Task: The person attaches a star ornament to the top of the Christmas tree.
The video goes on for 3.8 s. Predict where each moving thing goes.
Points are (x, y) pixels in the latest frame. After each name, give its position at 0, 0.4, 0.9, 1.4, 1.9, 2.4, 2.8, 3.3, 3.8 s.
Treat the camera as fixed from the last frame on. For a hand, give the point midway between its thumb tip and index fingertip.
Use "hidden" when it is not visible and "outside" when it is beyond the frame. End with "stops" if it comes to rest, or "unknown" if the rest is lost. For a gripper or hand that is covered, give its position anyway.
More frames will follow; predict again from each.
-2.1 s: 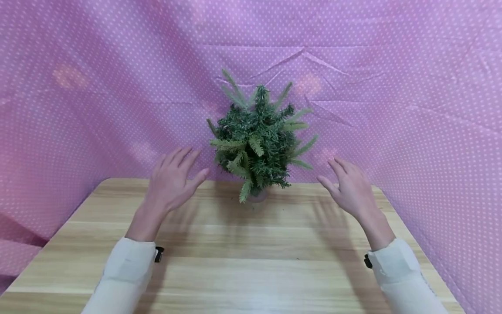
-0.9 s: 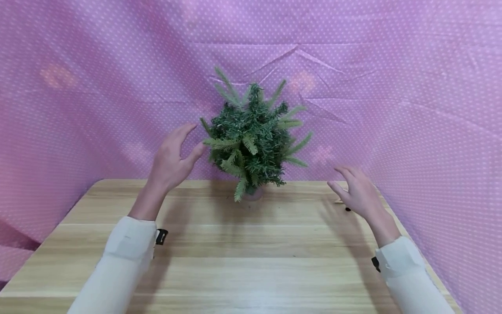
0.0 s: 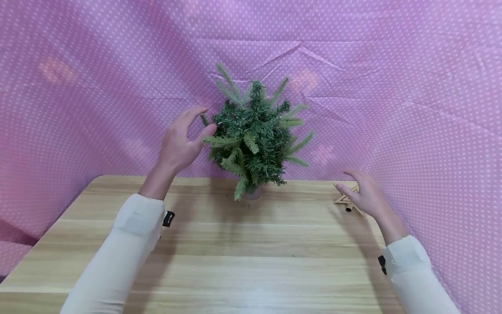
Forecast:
left hand: (209, 116) (217, 114) (224, 112) (232, 110) (242, 112) (248, 119) stops
right hand: (336, 178) (339, 181) (344, 185) (350, 191) (351, 196) (351, 199) (352, 201) (357, 204) (359, 204)

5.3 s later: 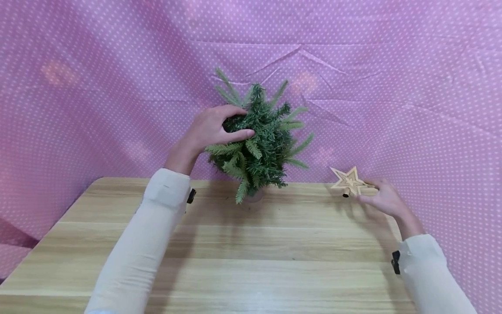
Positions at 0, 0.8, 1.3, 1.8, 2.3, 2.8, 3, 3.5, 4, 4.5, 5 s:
gold star tree topper: (349, 182) (342, 168) (341, 161) (340, 153) (339, 144) (335, 134) (333, 131) (328, 124) (324, 116) (318, 111) (314, 104)
right hand: (355, 187) (347, 175) (346, 168) (346, 162) (346, 153) (341, 144) (339, 141) (335, 136) (331, 130) (323, 125) (318, 117)

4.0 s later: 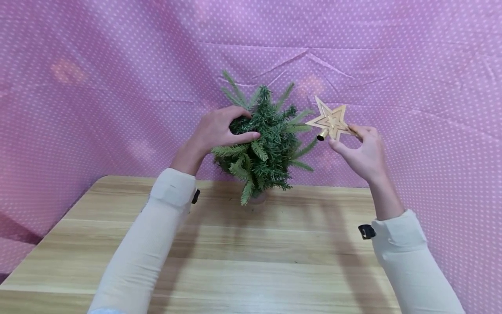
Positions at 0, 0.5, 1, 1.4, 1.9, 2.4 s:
gold star tree topper: (329, 120) (324, 114) (319, 107) (313, 102) (307, 93) (304, 87)
right hand: (336, 133) (328, 128) (323, 120) (318, 115) (312, 107) (308, 100)

